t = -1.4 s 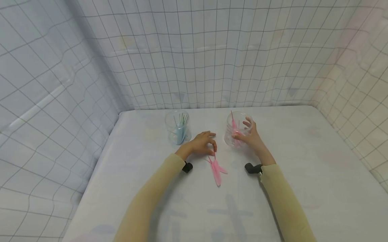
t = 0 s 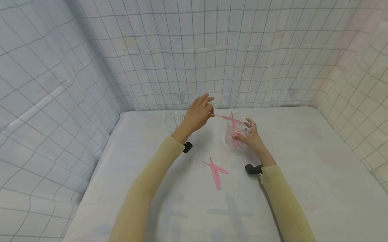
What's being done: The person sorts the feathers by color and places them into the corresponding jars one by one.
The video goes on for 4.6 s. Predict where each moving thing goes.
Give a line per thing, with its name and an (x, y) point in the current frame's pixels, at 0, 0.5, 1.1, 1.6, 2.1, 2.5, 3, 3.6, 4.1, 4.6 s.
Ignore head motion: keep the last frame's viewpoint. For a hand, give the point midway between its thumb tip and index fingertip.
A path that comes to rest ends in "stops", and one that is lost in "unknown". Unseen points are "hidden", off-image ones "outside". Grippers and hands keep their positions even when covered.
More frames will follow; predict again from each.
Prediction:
pink feather: (215, 175) (215, 175) (215, 175) (215, 175) (223, 173) (222, 167) (226, 134) (234, 126) hidden hidden
left hand: (206, 115) (217, 114) (207, 142) (206, 159) (205, 161) (204, 155) (206, 129) (217, 115) (209, 133) (201, 160)

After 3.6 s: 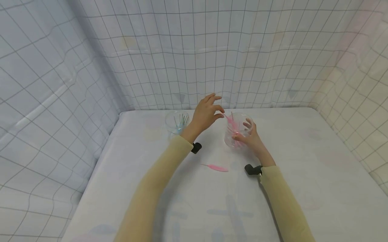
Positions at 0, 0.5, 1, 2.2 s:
pink feather: (217, 168) (217, 168) (217, 168) (219, 158)
left hand: (216, 115) (209, 132) (201, 159) (200, 153)

